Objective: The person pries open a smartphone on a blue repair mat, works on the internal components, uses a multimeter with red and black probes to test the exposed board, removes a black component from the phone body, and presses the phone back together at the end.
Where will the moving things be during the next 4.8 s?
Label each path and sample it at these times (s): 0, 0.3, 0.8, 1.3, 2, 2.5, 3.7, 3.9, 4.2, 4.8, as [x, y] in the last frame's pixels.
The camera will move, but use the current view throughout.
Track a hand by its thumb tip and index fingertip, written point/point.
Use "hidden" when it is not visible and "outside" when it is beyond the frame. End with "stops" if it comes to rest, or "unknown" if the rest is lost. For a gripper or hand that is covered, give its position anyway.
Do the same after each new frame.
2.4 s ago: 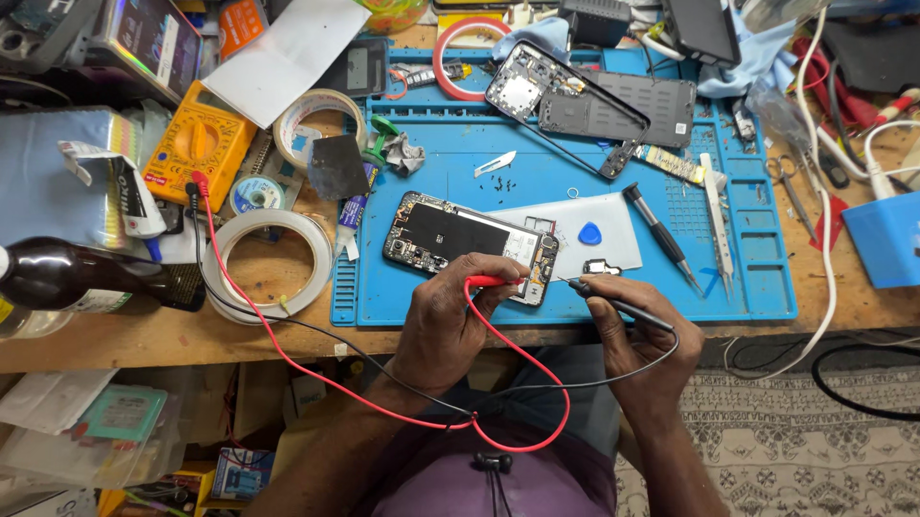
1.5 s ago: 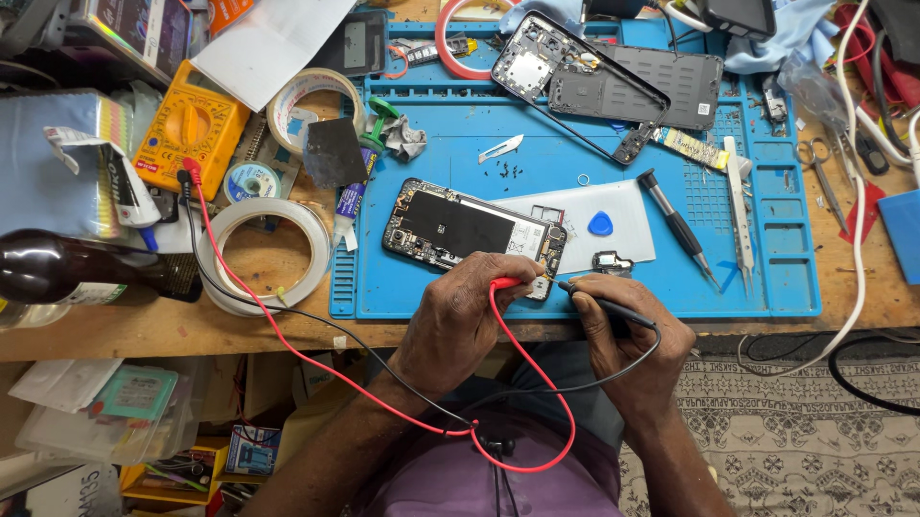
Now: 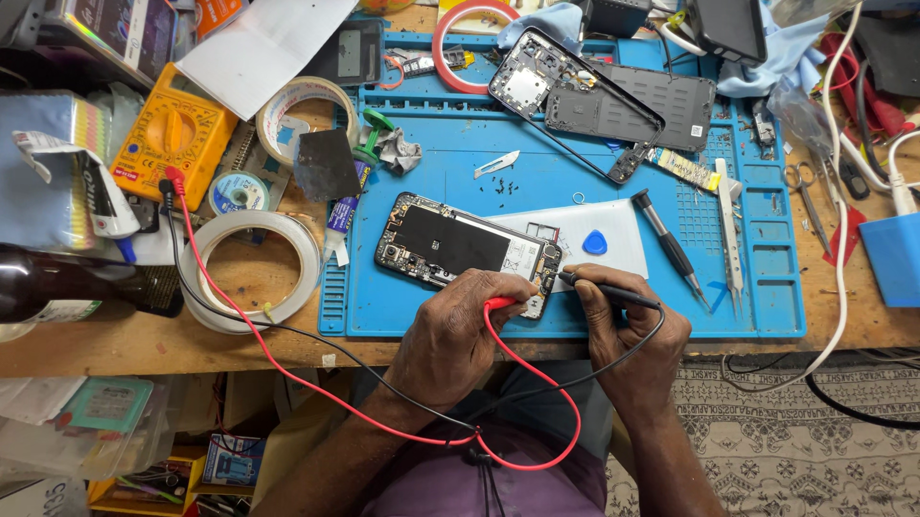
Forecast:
red multimeter probe: [502, 303] [501, 303] [502, 302] [452, 311] [477, 415] [398, 412] stops
black film flap with silver underside: [451, 240] [451, 240] [451, 240] [451, 240] [451, 240] [451, 240] [422, 215] [418, 219] [422, 219] [423, 213]
left hand: [519, 306]/[524, 287] [521, 308]/[525, 287] [520, 305]/[525, 286] [494, 299]/[493, 290] [477, 439]/[480, 414] [327, 486]/[334, 454] [400, 196]/[411, 158] [401, 198]/[410, 164] [403, 196]/[407, 176] [398, 196]/[406, 185]
right hand: [580, 283]/[584, 269] [578, 285]/[582, 271] [577, 284]/[581, 270] [580, 288]/[576, 270] [491, 428]/[493, 399] [507, 300]/[517, 222] [490, 238]/[460, 190] [476, 232]/[429, 198] [480, 227]/[429, 205] [468, 206]/[426, 181]

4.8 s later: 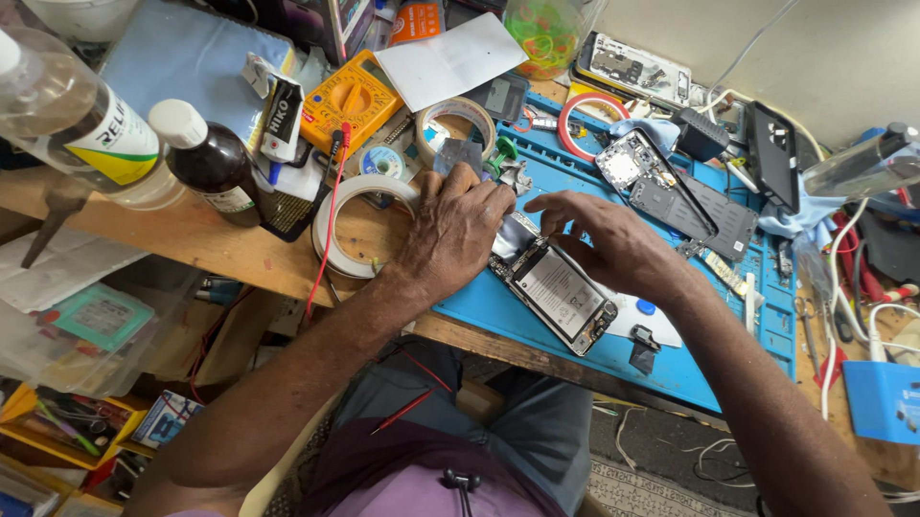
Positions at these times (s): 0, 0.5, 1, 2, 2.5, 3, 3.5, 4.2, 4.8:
black film flap with silver underside: [512, 236] [511, 237] [511, 236] [536, 248] [535, 252] [528, 234] [489, 229] stops
left hand: [494, 215]/[504, 209] [494, 216]/[506, 209] [498, 217]/[506, 208] [551, 379]/[565, 346] [535, 367]/[545, 324] [531, 338]/[527, 285] [516, 307]/[504, 253] stops
right hand: [550, 243]/[527, 211] [546, 252]/[527, 227] [554, 253]/[534, 233] [562, 265]/[557, 255] [554, 263]/[554, 255] [559, 266]/[551, 252] [555, 250]/[526, 228] [561, 253]/[547, 243] [559, 253]/[547, 242]

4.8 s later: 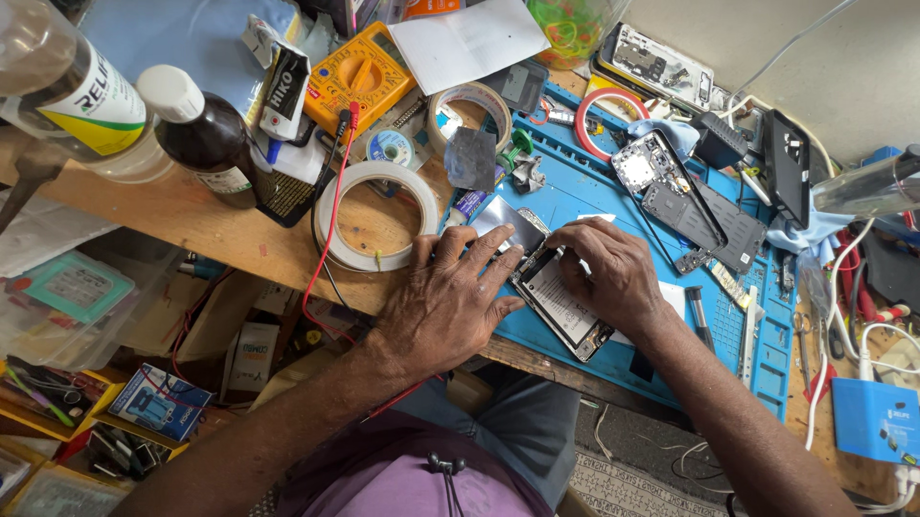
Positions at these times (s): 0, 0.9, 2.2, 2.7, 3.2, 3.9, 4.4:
left hand: [520, 308]/[512, 250] [523, 306]/[513, 251] [513, 299]/[513, 247] [502, 288]/[508, 242] stops
right hand: [565, 253]/[555, 242] [558, 255]/[538, 235] [565, 268]/[545, 246] [547, 282]/[524, 260] [543, 275]/[526, 255] [561, 292]/[546, 270] [552, 297]/[539, 282]

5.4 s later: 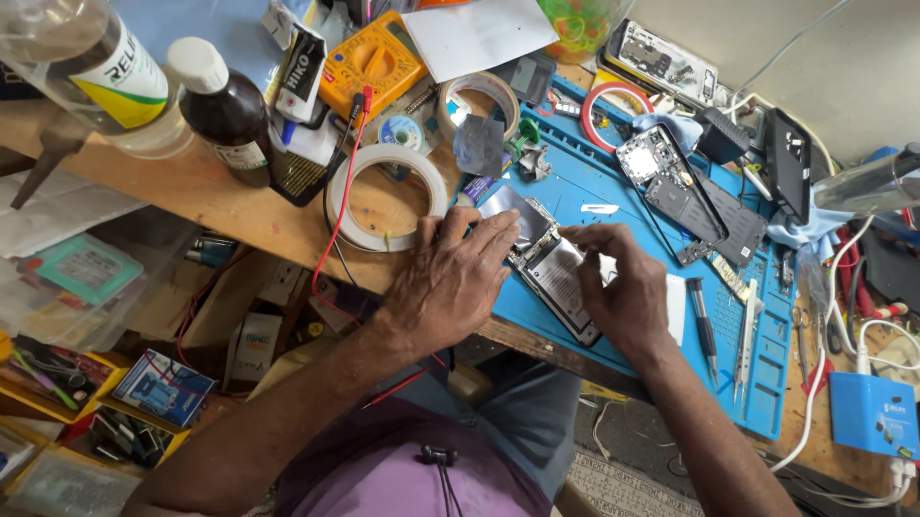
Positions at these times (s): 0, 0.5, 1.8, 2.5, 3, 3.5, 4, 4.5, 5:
opened smartphone body: [551, 271] [550, 265] [551, 270] [573, 276] [568, 288] stops
black film flap with silver underside: [510, 213] [509, 210] [509, 212] [540, 211] [533, 218] [537, 240] stops
small black speaker module: hidden hidden hidden [642, 348] [644, 344] [657, 333] [663, 342] stops
left hand: [505, 277]/[516, 227] [506, 279]/[514, 229] [503, 277]/[515, 227] [510, 303]/[536, 268] [554, 329]/[588, 276] [560, 329]/[604, 294] [564, 306]/[601, 293] [582, 283]/[590, 298] [586, 293]/[586, 297]
right hand: [584, 258]/[580, 239] [554, 274]/[544, 255] [578, 264]/[567, 238] [646, 340]/[657, 324] [634, 341]/[643, 315] [663, 340]/[670, 325] [673, 330]/[686, 313] [668, 332]/[687, 319] [665, 331]/[683, 319]

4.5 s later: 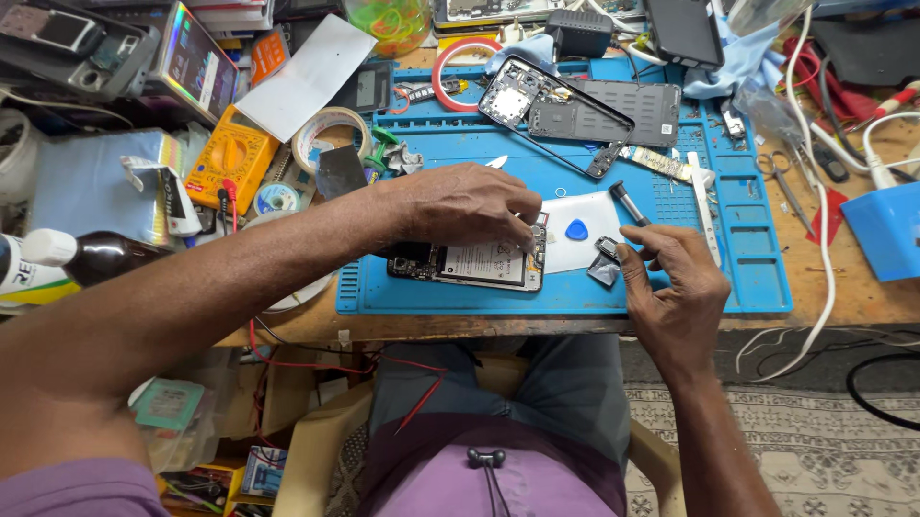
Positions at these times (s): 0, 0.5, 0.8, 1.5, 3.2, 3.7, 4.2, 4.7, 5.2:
opened smartphone body: [466, 256] [468, 252] [468, 252] [468, 255] [443, 255] [462, 252] stops
small black speaker module: [605, 263] [603, 265] [601, 265] [601, 265] [570, 234] [526, 262] [523, 268] [519, 270] [514, 267]
left hand: [511, 241]/[528, 251] [522, 248]/[525, 252] [530, 246]/[521, 247] [477, 245]/[527, 249] [466, 513]/[466, 506] [502, 301]/[509, 270] [504, 305]/[509, 271] [507, 323]/[529, 281] [512, 333]/[536, 278]
right hand: [619, 247]/[628, 227] [616, 248]/[625, 228] [616, 247]/[625, 229] [611, 252]/[623, 232] [587, 255]/[585, 236] [548, 262]/[538, 244] [543, 265]/[535, 246] [574, 271]/[572, 252] [641, 240]/[652, 215]

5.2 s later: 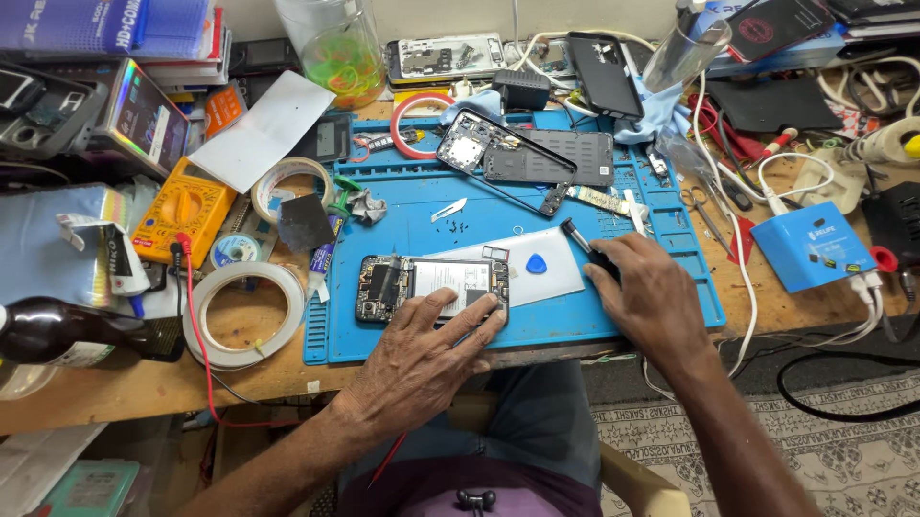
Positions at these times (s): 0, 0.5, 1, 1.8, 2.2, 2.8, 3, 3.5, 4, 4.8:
black and silver precision screwdriver: [598, 260] [556, 200] [466, 178] [499, 186] [563, 235] [556, 285] [555, 285] [558, 290] stops
right hand: [593, 270]/[599, 246] [564, 217]/[588, 148] [473, 186]/[490, 132] [506, 189]/[531, 133] [567, 248]/[617, 201] [563, 293]/[607, 253] [563, 295]/[604, 252] [566, 297]/[611, 258] [567, 297]/[612, 262] [565, 300]/[611, 268]

